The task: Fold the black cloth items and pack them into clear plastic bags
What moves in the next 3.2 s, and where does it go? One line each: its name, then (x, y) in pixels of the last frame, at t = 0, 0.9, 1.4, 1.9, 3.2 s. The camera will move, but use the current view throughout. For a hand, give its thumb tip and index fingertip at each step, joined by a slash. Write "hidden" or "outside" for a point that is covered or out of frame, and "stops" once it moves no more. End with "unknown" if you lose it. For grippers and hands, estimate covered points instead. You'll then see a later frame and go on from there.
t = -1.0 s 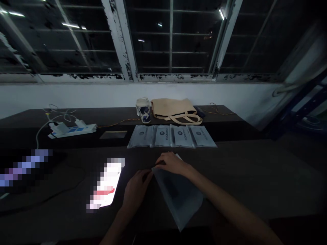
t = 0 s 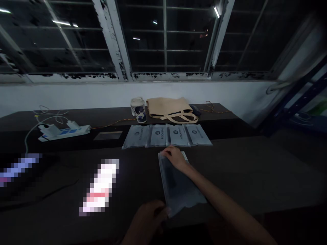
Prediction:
clear plastic bag with logo: (180, 184) (178, 184) (177, 183) (208, 216) (211, 133)
left hand: (167, 206)/(166, 213) (175, 172)/(177, 160) (175, 172)/(177, 161) (187, 197)/(193, 187) unknown
right hand: (164, 151)/(162, 152) (179, 171)/(176, 160) (179, 175)/(176, 163) (225, 244)/(212, 221) (215, 143)/(215, 132)

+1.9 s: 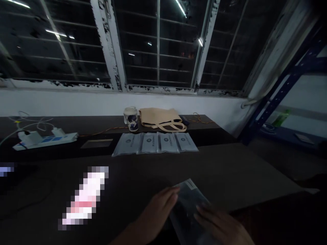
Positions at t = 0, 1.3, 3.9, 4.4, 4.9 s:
clear plastic bag with logo: (192, 213) (197, 141) stops
clear plastic bag with logo: (128, 144) hidden (167, 197) (163, 193) (184, 183)
black cloth: hidden hidden hidden (153, 208) (147, 193)
right hand: (207, 240)/(195, 216) (200, 150)/(200, 140) unknown

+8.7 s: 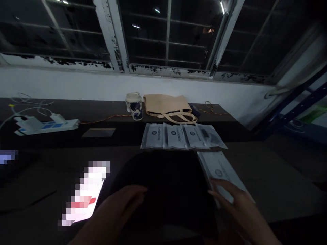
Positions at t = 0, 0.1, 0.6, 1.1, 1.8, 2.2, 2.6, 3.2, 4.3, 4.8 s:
black cloth: (163, 191) (167, 189) (167, 188) (167, 187) (165, 192) (162, 197) (163, 198) (161, 196) (166, 189) (165, 198)
left hand: (142, 191)/(146, 186) (157, 195)/(160, 180) (157, 183)/(158, 170) (164, 171)/(161, 157) (158, 183)/(158, 164) (123, 188)/(123, 182) (121, 195)/(117, 187) (122, 198)/(112, 184) (155, 208)/(155, 177) outside/(141, 218)
right hand: (213, 193)/(208, 180) (192, 191)/(192, 174) (185, 184)/(184, 167) (177, 163)/(185, 152) (177, 188)/(180, 166) (138, 170)/(133, 159) (134, 164)/(135, 159) (135, 159)/(133, 155) (185, 202)/(186, 172) outside/(202, 221)

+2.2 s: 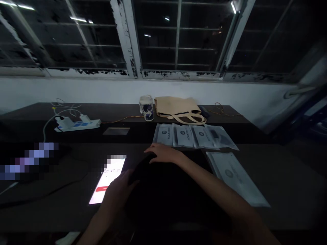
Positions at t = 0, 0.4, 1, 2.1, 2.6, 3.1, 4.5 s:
black cloth: (171, 191) (172, 192) (170, 190) (175, 183) (173, 192) (171, 193) (175, 175)
left hand: (137, 178)/(136, 174) (135, 185)/(131, 178) (136, 187)/(127, 175) (165, 200)/(164, 172) (142, 239)/(153, 207) (121, 210)/(126, 203) (164, 182)/(167, 164)
right hand: (150, 164)/(145, 154) (146, 159)/(147, 154) (147, 155)/(145, 151) (193, 197)/(194, 169) (220, 243)/(209, 216) (235, 223)/(224, 217) (192, 173)/(189, 160)

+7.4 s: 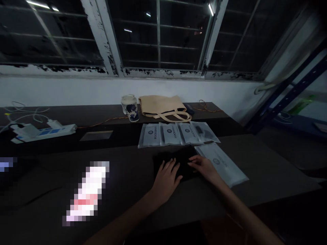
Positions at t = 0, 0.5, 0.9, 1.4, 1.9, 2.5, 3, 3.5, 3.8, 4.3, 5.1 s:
clear plastic bag with logo: (221, 164) (221, 164) (221, 164) (221, 164) (221, 164) (221, 164) (221, 164) (219, 164) (208, 165) (173, 162) (175, 162)
black cloth: (175, 164) (174, 165) (172, 162) (164, 170) (167, 171) (170, 167) (164, 167) (167, 170) (167, 160) (175, 187) (176, 182)
left hand: (181, 176)/(181, 165) (177, 180)/(176, 164) (180, 181)/(177, 165) (153, 159)/(155, 153) (168, 168)/(172, 160) (159, 158)/(156, 150) (167, 170)/(173, 158) (163, 174)/(172, 164) (159, 166)/(164, 153) (172, 194)/(184, 186) (167, 181)/(178, 170)
right hand: (188, 164)/(189, 161) (195, 168)/(203, 173) (192, 160)/(199, 162) (171, 190)/(160, 187) (176, 180)/(174, 176) (175, 170)/(176, 163) (176, 174)/(170, 174) (206, 163)/(210, 159) (206, 173)/(199, 167) (179, 171)/(178, 176) (194, 182)/(184, 173)

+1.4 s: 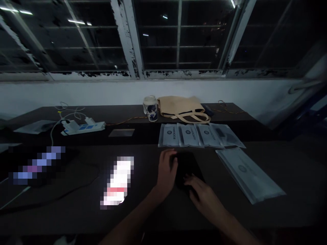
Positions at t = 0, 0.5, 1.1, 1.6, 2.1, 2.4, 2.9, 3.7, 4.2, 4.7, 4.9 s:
clear plastic bag with logo: (248, 174) (248, 174) (248, 174) (248, 174) (247, 170) (233, 170) (193, 163) (196, 163) (200, 163) (197, 166) (200, 178)
black cloth: (186, 170) (188, 171) (191, 168) (184, 166) (187, 170) (188, 160) (198, 188) (197, 183) (198, 180) (202, 178) hidden
left hand: (175, 158)/(177, 153) (189, 168)/(193, 161) (180, 157)/(177, 149) (189, 171)/(195, 159) (183, 174)/(192, 164) (180, 166)/(185, 153) (195, 194)/(209, 188) (188, 181)/(199, 171) (197, 178)/(202, 175) (196, 182)/(202, 174) (166, 168)/(168, 168)
right hand: (194, 191)/(182, 186) (199, 181)/(196, 177) (197, 171)/(197, 164) (197, 175)/(190, 174) (229, 167)/(234, 164) (230, 178)/(221, 171) (200, 173)/(199, 178) (218, 186)/(205, 175) (197, 173)/(189, 166) (204, 169)/(199, 169) (194, 166)/(188, 162)

